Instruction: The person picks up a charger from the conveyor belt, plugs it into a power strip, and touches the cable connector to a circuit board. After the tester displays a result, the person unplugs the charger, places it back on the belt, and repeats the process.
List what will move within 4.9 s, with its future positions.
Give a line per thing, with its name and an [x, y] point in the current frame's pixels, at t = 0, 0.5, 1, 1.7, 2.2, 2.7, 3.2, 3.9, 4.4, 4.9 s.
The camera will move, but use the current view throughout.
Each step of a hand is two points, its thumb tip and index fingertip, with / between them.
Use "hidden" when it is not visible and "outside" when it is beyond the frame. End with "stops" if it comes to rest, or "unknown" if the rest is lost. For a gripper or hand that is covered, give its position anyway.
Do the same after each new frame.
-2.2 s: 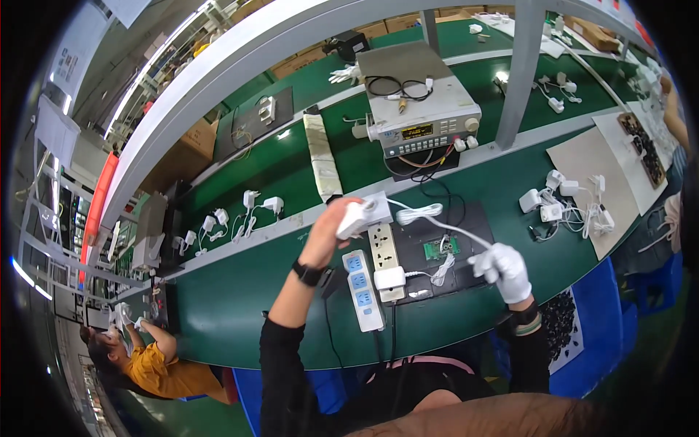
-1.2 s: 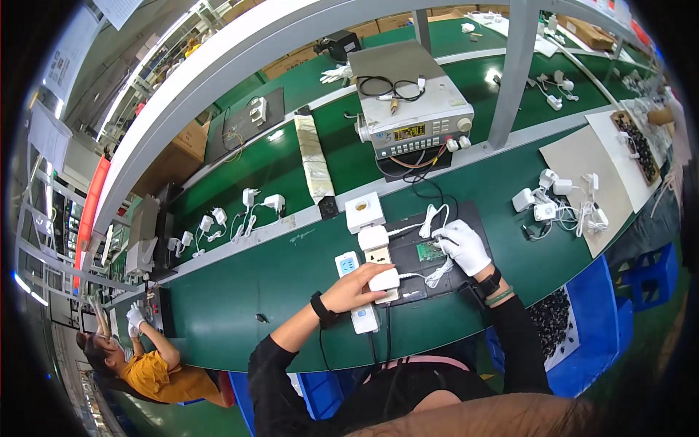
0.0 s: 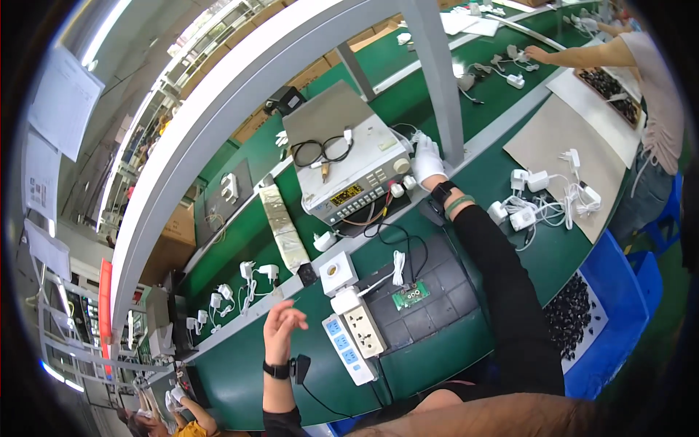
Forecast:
white charger with cable: [418, 140] [424, 178] [390, 343] [342, 372] [359, 332] [357, 338] stops
pair of white chargers with cables: [258, 272] [258, 272] [258, 272] [258, 272] [258, 272] [268, 258] [256, 289] [253, 346] [242, 348] [242, 348]
left hand: [290, 316]/[291, 304] [304, 337]/[306, 330] [397, 345]/[375, 305] [350, 366]/[359, 347] [376, 321]/[379, 321] [284, 265]/[274, 255] [246, 297]/[240, 288] [303, 355]/[286, 344] [310, 363]/[311, 358] [313, 356]/[316, 352]
right hand: [412, 151]/[414, 133] [427, 158]/[428, 157] [429, 315]/[425, 320] [413, 400]/[396, 387] [485, 335]/[480, 332] [438, 295]/[436, 287] [421, 285]/[417, 272] stops

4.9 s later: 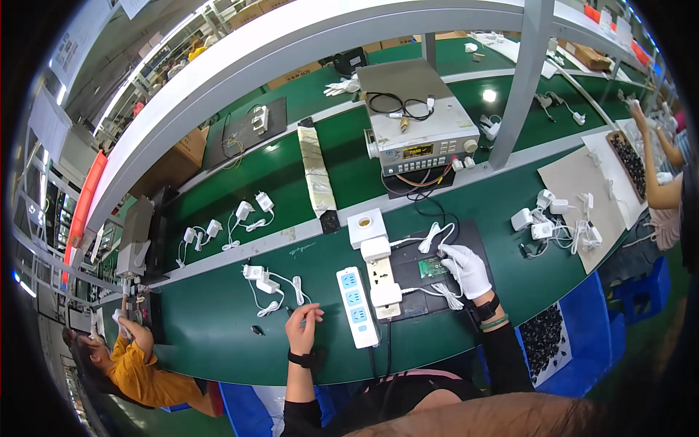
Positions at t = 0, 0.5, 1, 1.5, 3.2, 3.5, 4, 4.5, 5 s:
white charger with cable: [376, 248] [376, 247] [336, 143] [480, 108] stops
white charger with cable: [386, 294] [386, 294] [386, 294] [386, 294] [393, 293] [375, 262] [312, 133] [345, 110] [345, 110]
white charger with cable: [264, 202] [264, 202] [264, 202] [270, 200] [378, 251] stops
white charger with cable: [244, 211] [244, 211] [244, 211] [244, 211] [244, 211] [244, 211] [280, 194] [299, 185] [322, 287]
left hand: [311, 310]/[315, 306] [364, 257]/[365, 234] [331, 175]/[323, 160] [276, 205]/[277, 203] [388, 296]/[390, 268] [368, 284]/[367, 252] [311, 151]/[306, 138] [296, 188]/[295, 180] [316, 299]/[321, 262]
right hand: [443, 262]/[443, 248] [441, 254]/[439, 243] [436, 263]/[433, 249] [434, 265]/[430, 247] [447, 256]/[443, 246] [440, 257]/[437, 247] [436, 264]/[433, 253] [437, 266]/[434, 254] [423, 294]/[447, 239]

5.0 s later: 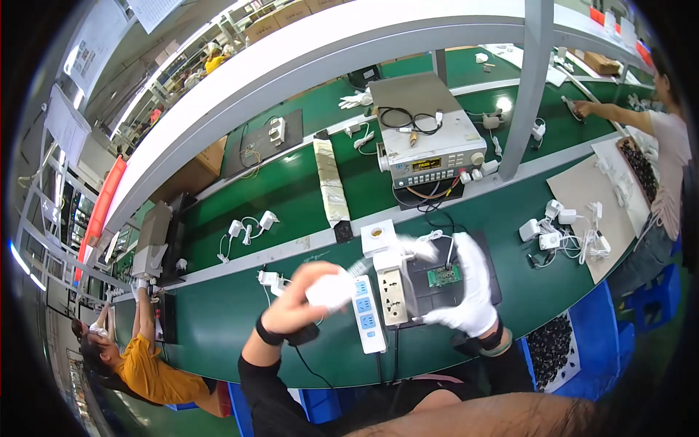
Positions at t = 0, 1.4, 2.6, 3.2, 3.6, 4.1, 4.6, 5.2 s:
white charger with cable: [388, 260] [388, 260] [333, 187] [386, 162] [386, 162] [386, 162] hidden hidden
white charger with cable: [331, 291] [384, 290] [393, 300] stops
white charger with cable: [268, 220] [268, 220] [268, 220] [300, 206] [304, 212] [349, 306] [382, 259] [387, 261]
left hand: [325, 302]/[332, 267] [377, 275]/[394, 274] [334, 201]/[328, 182] [304, 202]/[296, 198] [298, 209]/[300, 207] [344, 312]/[353, 277] [386, 248]/[395, 246] [367, 288]/[369, 276]
right hand: [428, 300]/[451, 248] [480, 339]/[478, 336] [447, 267]/[442, 257] [446, 276]/[443, 261] [461, 270]/[456, 255] [404, 348]/[388, 308] [506, 260]/[496, 250] [450, 273]/[449, 263]

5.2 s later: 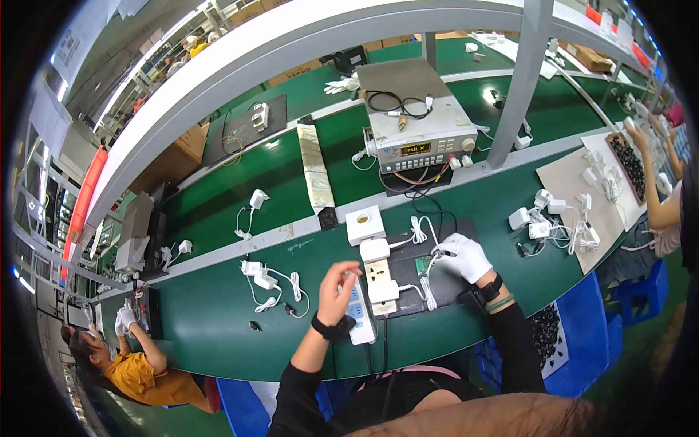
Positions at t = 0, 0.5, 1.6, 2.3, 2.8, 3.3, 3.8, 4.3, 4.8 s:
white charger with cable: [382, 291] [384, 290] [384, 291] [385, 292] [384, 291] [382, 291] [297, 136] [356, 138] hidden
white charger with cable: [258, 199] [258, 199] [258, 199] [258, 199] [258, 199] [258, 199] [258, 199] [296, 180] [276, 223]
left hand: [354, 277]/[356, 265] [379, 303]/[382, 280] [379, 304]/[381, 282] [380, 304]/[381, 281] [380, 302]/[381, 280] [378, 304]/[377, 277] [305, 150]/[295, 127] [300, 188]/[292, 181] [276, 238]/[264, 231]
right hand: [438, 261]/[437, 251] [435, 261]/[436, 250] [441, 258]/[441, 246] [438, 265]/[440, 257] [439, 265]/[439, 256] [444, 260]/[444, 249] [434, 265]/[431, 252] [432, 268]/[432, 256] [448, 261]/[464, 235]

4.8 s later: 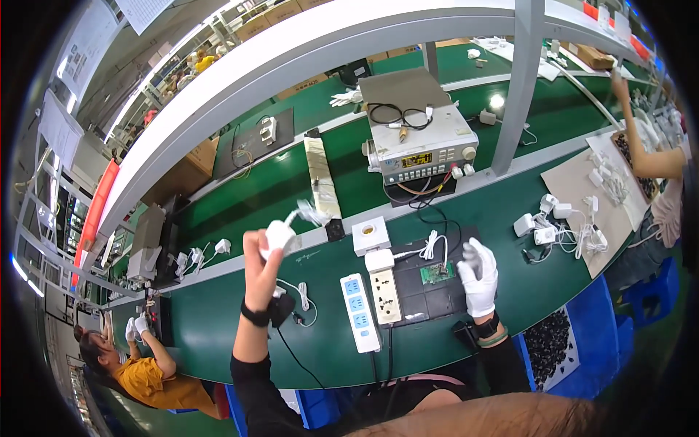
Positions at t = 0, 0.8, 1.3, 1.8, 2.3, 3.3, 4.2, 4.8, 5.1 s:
white charger with cable: [278, 237] [386, 302] [384, 300] [384, 299] [384, 299] [384, 299] [352, 287] [356, 215] [377, 240]
left hand: [280, 251]/[268, 245] [388, 309]/[392, 287] [387, 310]/[390, 288] [386, 309]/[389, 289] [388, 309]/[389, 290] [387, 309]/[388, 291] [356, 300]/[357, 276] [364, 228]/[361, 204] [387, 270]/[385, 226]
right hand: [449, 270]/[465, 244] [483, 326]/[484, 322] [446, 276]/[446, 267] [446, 266]/[446, 257] [443, 268]/[444, 259] [441, 270]/[443, 261] [439, 256]/[436, 246] [428, 264]/[424, 252] [428, 263]/[423, 252]

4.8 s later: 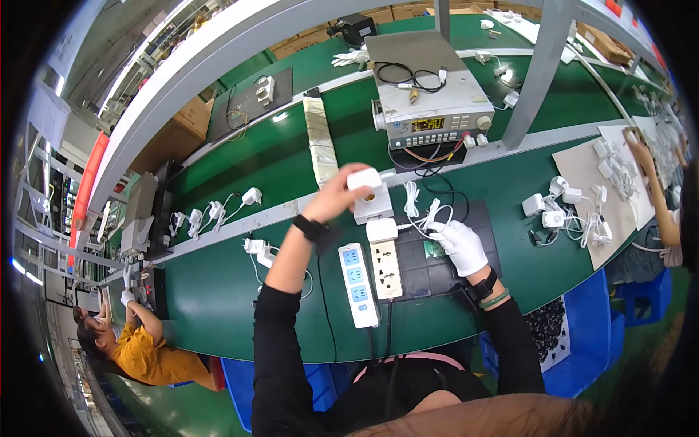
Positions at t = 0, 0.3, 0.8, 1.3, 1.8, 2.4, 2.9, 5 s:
white charger with cable: [364, 180] [385, 207] [389, 210] [380, 250] [382, 270] [389, 274] stops
left hand: [369, 194]/[368, 167] [391, 240]/[393, 192] [390, 243]/[398, 196] [382, 260]/[385, 234] [387, 282]/[392, 254] [394, 290]/[396, 262] stops
right hand: [435, 236]/[431, 223] [435, 235]/[430, 223] [434, 235]/[430, 223] [434, 235]/[431, 224] [434, 239]/[431, 227] [436, 239]/[434, 222] [446, 245]/[441, 221] [455, 241]/[447, 228]

